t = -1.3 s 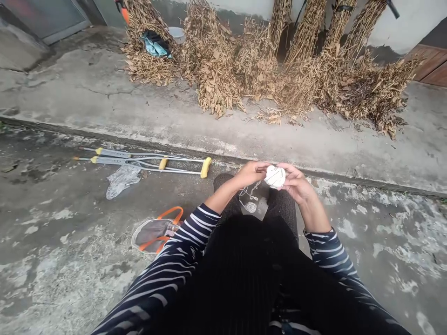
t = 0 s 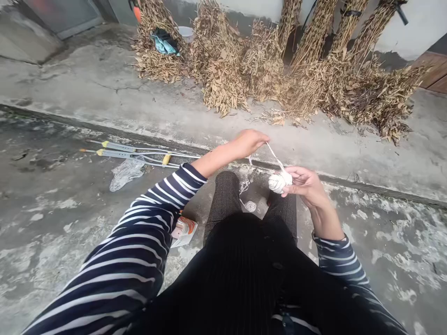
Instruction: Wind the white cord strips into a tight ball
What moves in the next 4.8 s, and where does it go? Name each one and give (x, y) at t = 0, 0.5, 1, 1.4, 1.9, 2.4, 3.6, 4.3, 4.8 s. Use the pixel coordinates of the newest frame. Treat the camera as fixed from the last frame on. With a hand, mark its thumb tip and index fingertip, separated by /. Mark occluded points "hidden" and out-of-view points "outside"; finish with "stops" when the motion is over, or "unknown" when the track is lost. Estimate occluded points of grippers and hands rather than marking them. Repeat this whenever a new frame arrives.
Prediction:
ball of white cord: (279, 181) (299, 163) (322, 173) (309, 172) (305, 180) (307, 170) (301, 155) (303, 159) (309, 141)
left hand: (264, 142)/(267, 146) (275, 168)/(277, 173) (272, 170)/(264, 176) (294, 177)/(300, 166) (285, 170)/(281, 176) (284, 174)/(282, 173) (276, 166)/(270, 173) (282, 169)/(275, 176) (274, 163)/(276, 162)
right hand: (282, 191)/(281, 174) (297, 172)/(303, 158) (322, 182)/(316, 154) (312, 182)/(307, 162) (309, 190)/(303, 164) (311, 179)/(304, 160) (301, 162)/(298, 149) (305, 165)/(302, 150) (307, 146)/(308, 135)

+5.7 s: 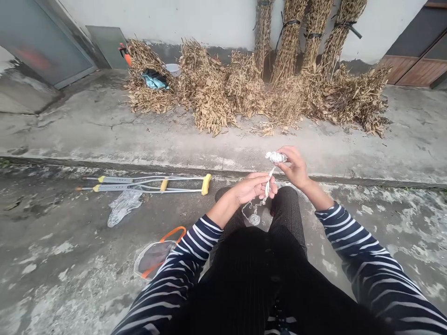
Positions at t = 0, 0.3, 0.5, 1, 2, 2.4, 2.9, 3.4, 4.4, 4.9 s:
ball of white cord: (276, 157) (271, 168) (271, 173) (268, 175) (274, 171) (283, 169) (274, 175) (298, 152) (289, 150) (281, 158)
left hand: (273, 178)/(273, 184) (271, 162)/(269, 169) (267, 146)/(264, 155) (263, 156)/(262, 158) (263, 171)/(270, 170) (277, 175)/(280, 175) (271, 167)/(273, 167) (267, 183)/(269, 173) (272, 173)/(274, 174) (273, 180)/(274, 185)
right hand: (276, 162)/(276, 155) (277, 169)/(270, 165) (277, 177)/(269, 163) (271, 181)/(268, 168) (272, 178)/(276, 164) (282, 177)/(285, 162) (273, 184)/(274, 170) (294, 157)/(297, 144) (287, 155)/(290, 144) (281, 162)/(279, 153)

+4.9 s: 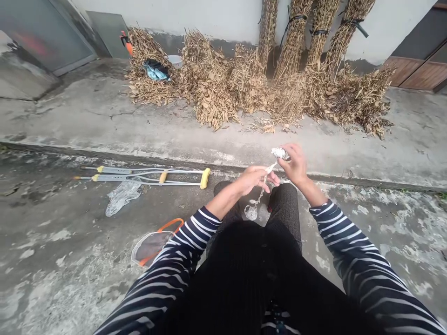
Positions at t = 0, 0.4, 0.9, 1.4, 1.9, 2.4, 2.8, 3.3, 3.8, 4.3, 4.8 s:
ball of white cord: (280, 154) (270, 165) (270, 186) (279, 171) (290, 152) (287, 151) (290, 151) (294, 150) (371, 92) outside (306, 113)
left hand: (272, 174)/(272, 180) (261, 145)/(267, 146) (261, 141)/(259, 147) (276, 172)/(277, 166) (273, 178)/(271, 183) (267, 177)/(266, 183) (280, 159)/(280, 149) (272, 161)/(274, 162) (257, 175)/(255, 176) (236, 120)/(240, 121) (275, 130)/(277, 118)
right hand: (281, 158)/(278, 149) (273, 170)/(268, 163) (273, 190)/(268, 178) (282, 174)/(276, 162) (288, 157)/(291, 145) (286, 155)/(292, 143) (291, 154)/(293, 144) (295, 152)/(296, 142) (370, 97)/(382, 85) outside (307, 116)/(311, 102)

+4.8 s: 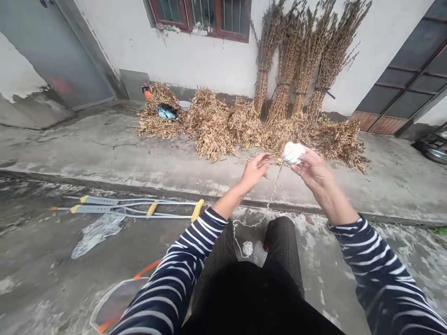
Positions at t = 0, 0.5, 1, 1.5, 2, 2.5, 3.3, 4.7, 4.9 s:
ball of white cord: (294, 154) (285, 166) (280, 174) (299, 166) (298, 170) (289, 163) (287, 161) (273, 187) (282, 179)
left hand: (270, 165)/(271, 156) (275, 178)/(275, 179) (270, 176)/(272, 179) (267, 188)/(267, 194) (263, 187)/(264, 190) (264, 170)/(267, 164) (278, 191)/(278, 194) (268, 177)/(264, 182) (268, 187)/(265, 192)
right hand: (295, 156)/(297, 146) (285, 169)/(287, 160) (279, 178)/(278, 168) (298, 169)/(299, 159) (297, 176)/(296, 164) (288, 166)/(288, 156) (286, 164)/(290, 155) (274, 193)/(272, 180) (279, 185)/(281, 174)

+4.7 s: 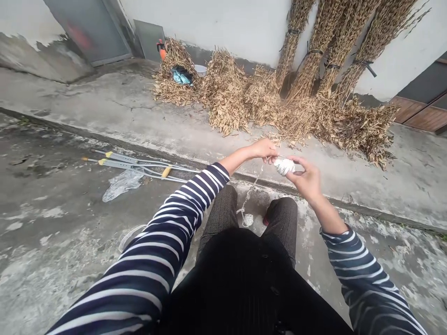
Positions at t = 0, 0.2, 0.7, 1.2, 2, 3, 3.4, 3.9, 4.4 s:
ball of white cord: (284, 166) (296, 159) (413, 88) outside (311, 153) (300, 166) (294, 160) (295, 156) (308, 152)
left hand: (280, 156)/(275, 161) (278, 166)/(274, 170) (266, 177)/(264, 178) (266, 111)/(264, 114) (294, 158)/(297, 160) (291, 177)/(290, 182) (290, 170)/(290, 169) (287, 168)/(285, 173) (280, 174)/(279, 178)
right hand: (284, 172)/(285, 159) (291, 165)/(296, 153) (399, 98)/(424, 83) (443, 120)/outside (313, 159)/(310, 145) (299, 173)/(298, 158) (295, 167)/(294, 150) (293, 162)/(296, 147) (307, 156)/(310, 144)

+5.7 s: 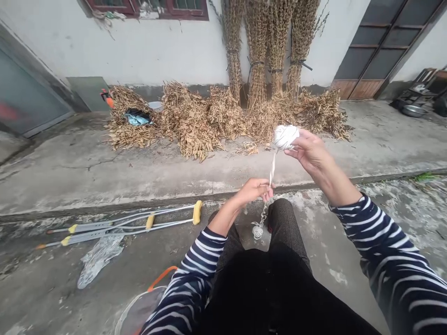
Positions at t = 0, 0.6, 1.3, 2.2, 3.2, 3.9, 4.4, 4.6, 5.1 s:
ball of white cord: (286, 137) (284, 149) (276, 152) (268, 175) (280, 168) (290, 153) (331, 99) (319, 122) (294, 135)
left hand: (274, 189)/(274, 190) (263, 182)/(262, 188) (275, 188)/(277, 187) (255, 164)/(258, 167) (259, 188)/(254, 193) (258, 202)/(256, 211) (214, 147)/(217, 157) (210, 105)/(216, 114) (256, 176)/(257, 172)
right hand: (287, 142)/(287, 131) (284, 151)/(283, 141) (275, 157)/(278, 143) (267, 180)/(258, 169) (282, 175)/(274, 167) (291, 158)/(284, 149) (327, 107)/(327, 91) (317, 128)/(313, 114) (294, 140)/(290, 130)

